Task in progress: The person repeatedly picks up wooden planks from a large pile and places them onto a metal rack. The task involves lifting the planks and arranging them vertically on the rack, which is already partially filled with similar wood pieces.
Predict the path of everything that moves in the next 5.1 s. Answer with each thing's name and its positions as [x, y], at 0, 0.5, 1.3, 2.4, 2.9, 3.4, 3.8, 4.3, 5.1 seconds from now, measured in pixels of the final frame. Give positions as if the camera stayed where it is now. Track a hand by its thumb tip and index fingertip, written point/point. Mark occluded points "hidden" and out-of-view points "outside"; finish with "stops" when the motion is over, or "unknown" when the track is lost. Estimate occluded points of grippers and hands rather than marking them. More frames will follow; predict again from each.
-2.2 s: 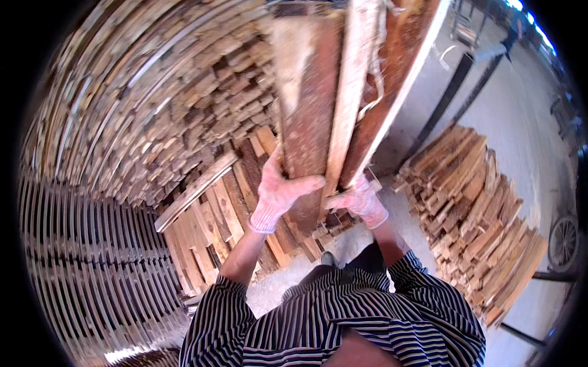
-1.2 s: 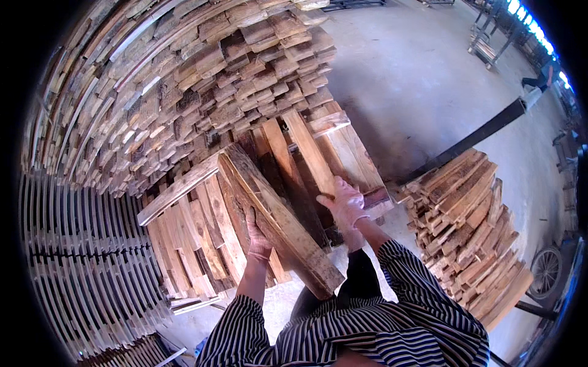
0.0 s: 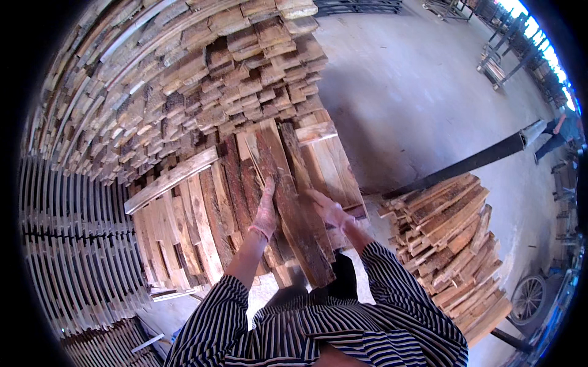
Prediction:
bundle of bark-edged wooden planks: [292, 209] [292, 200] [293, 189] hidden [279, 176] stops
bundle of brown wooden planks: hidden hidden hidden [452, 205] [452, 210] [444, 249] [345, 210] [288, 215] [306, 182]
left hand: [268, 179]/[286, 179] [275, 178]/[292, 184] [303, 199]/[286, 169] [439, 225]/[428, 210] [439, 235]/[434, 223] [395, 282]/[407, 253] [350, 213]/[354, 207] [267, 204]/[286, 200] [309, 202]/[284, 180]
right hand: [313, 201]/[304, 187] [288, 207]/[294, 182] [321, 184]/[328, 165] [423, 222]/[430, 226] [450, 223]/[444, 220] [410, 270]/[403, 258] [360, 254]/[374, 226] [307, 179]/[316, 160] [324, 187]/[328, 169]

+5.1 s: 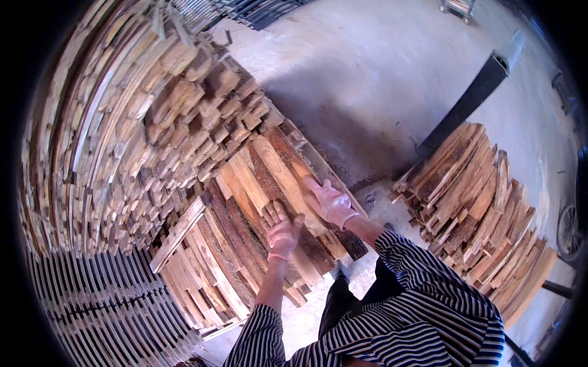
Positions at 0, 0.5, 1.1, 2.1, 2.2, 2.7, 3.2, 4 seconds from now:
bark-edged wooden plank: hidden hidden [463, 158] [413, 223] [377, 206] [330, 185] [327, 175] [329, 168]
left hand: [303, 215]/[273, 202] [426, 191]/[421, 174] [423, 196]/[420, 187] [387, 251]/[377, 225] [364, 248]/[348, 225] [363, 270]/[380, 265] [355, 243]/[371, 232] [434, 206]/[417, 192]
right hand: [308, 198]/[308, 178] [386, 213]/[396, 198] [444, 192]/[448, 188] [414, 264]/[417, 233] [379, 237]/[383, 207] [328, 168]/[330, 150] [310, 145]/[314, 135] [444, 212]/[448, 210]

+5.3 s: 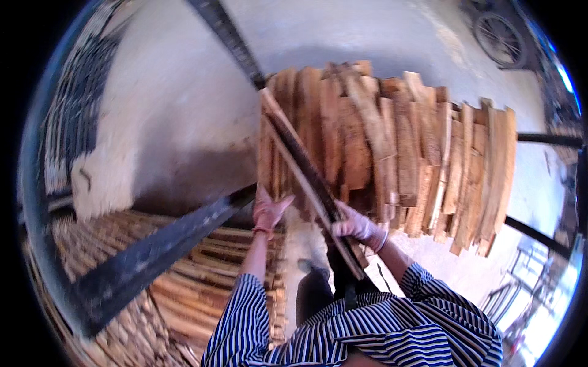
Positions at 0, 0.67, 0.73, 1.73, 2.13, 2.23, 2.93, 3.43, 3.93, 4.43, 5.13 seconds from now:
reddish wooden planks: [311, 179] [331, 174] [327, 176] outside outside outside [188, 364] [193, 326] [186, 311] [179, 320] [179, 320]
tan wooden planks: [266, 156] [275, 158] [291, 166] outside outside outside outside outside stops
left hand: [291, 200]/[276, 190] [286, 212]/[273, 195] [306, 230]/[288, 207] outside outside outside outside outside outside/[202, 365] outside [284, 208]/[270, 194]
right hand: [331, 232]/[317, 205] [340, 236]/[335, 197] [332, 233]/[331, 196] outside outside outside/[194, 363] [203, 357]/[179, 347] [192, 317]/[180, 317] [179, 310]/[173, 307] [226, 328]/[209, 322] [312, 255]/[315, 235]

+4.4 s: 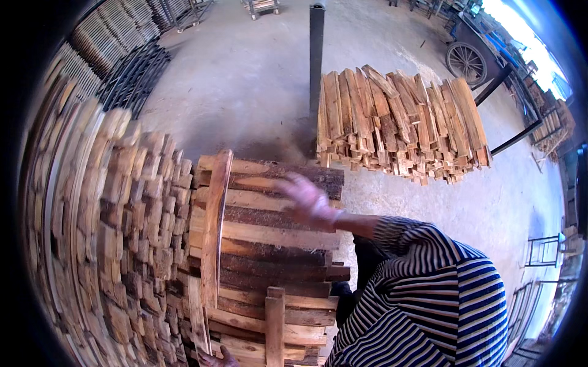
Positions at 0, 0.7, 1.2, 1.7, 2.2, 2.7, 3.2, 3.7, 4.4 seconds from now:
pale wooden plank: hidden [318, 108] [322, 114] [324, 108] [353, 109] [278, 139] [201, 267] [270, 353] [274, 358]
light brown wooden planks: hidden [338, 107] [344, 110] [345, 110] [358, 108] [296, 117] [219, 213] [313, 236] [307, 236]
left hand: [219, 348]/[198, 344] [332, 142]/[322, 135] [327, 156]/[324, 156] [323, 138]/[318, 145] [381, 145]/[356, 139] [359, 169]/[301, 159] [275, 275]/[221, 272] [284, 342]/[261, 343] [286, 362]/[270, 358]
right hand: [284, 207]/[274, 181] [359, 158]/[359, 149] [347, 112]/[346, 118] [348, 115]/[347, 120] [361, 126]/[351, 136] [346, 222]/[326, 210] [283, 261]/[256, 248] [330, 217]/[301, 220] [314, 221]/[293, 229]

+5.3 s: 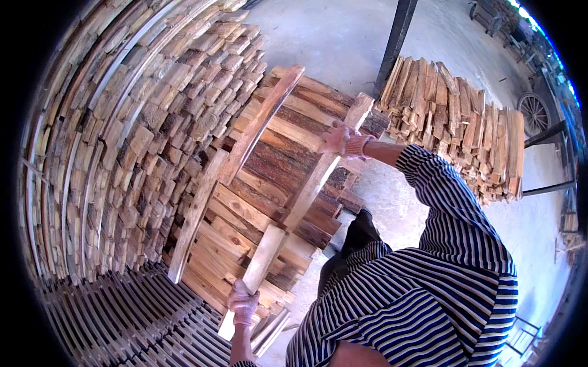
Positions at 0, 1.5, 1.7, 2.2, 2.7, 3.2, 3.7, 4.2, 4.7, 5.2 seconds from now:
pale wooden plank: [254, 277] hidden hidden hidden hidden hidden [379, 142] stops
light brown wooden planks: [326, 163] [339, 133] stops
bundle of short wooden planks: hidden [439, 105] [439, 105] [448, 113] [449, 108] [444, 132] [347, 124] [288, 139] [280, 127] [280, 127]
left hand: [258, 294]/[243, 286] [423, 93]/[411, 87] [453, 84]/[439, 82] [461, 113]/[448, 107] [455, 96]/[445, 104] [454, 132]/[439, 129] [353, 131]/[344, 137] [277, 136]/[259, 144] [411, 108]/[394, 102] [423, 84]/[409, 90]
right hand: [334, 148]/[322, 152] [444, 122]/[450, 114] [462, 108]/[470, 111] [460, 112]/[463, 119] [467, 104]/[462, 107] [454, 136]/[451, 134] [376, 120]/[361, 107] [348, 153]/[336, 140] [435, 117]/[446, 128] [434, 87]/[433, 103]

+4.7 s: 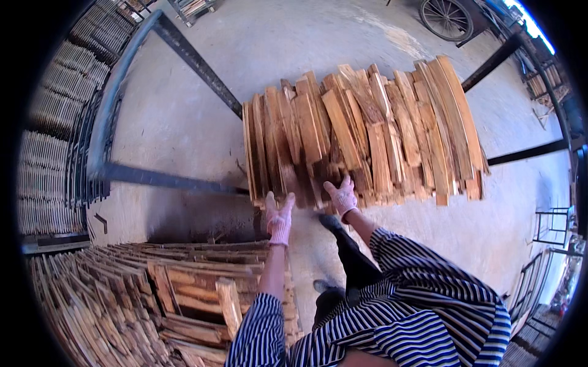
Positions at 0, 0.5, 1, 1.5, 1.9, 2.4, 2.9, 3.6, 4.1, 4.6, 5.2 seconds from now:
bundle of mixed wooden planks: [308, 133] [304, 121] [327, 116] [311, 140] [332, 118] [322, 158] [245, 274] outside hidden hidden hidden
bunch of long wooden planks: hidden hidden hidden hidden hidden hidden [270, 189] [270, 189] [278, 158] [288, 125] [304, 104]
left hand: [288, 197]/[269, 192] [290, 138]/[282, 147] [327, 151]/[315, 151] [309, 197]/[321, 196] [307, 139]/[322, 145] [320, 188]/[321, 182] [309, 306]/[280, 300] outside [283, 248]/[290, 246] [295, 199]/[303, 200] [295, 139]/[303, 145]
right hand: [325, 185]/[350, 177] [298, 153]/[314, 161] [329, 131]/[323, 138] [305, 145]/[330, 137] [329, 116]/[331, 120] [337, 186]/[332, 187] [306, 304]/[282, 272] outside [299, 205]/[311, 185] [286, 162]/[317, 139] [311, 135]/[318, 136]

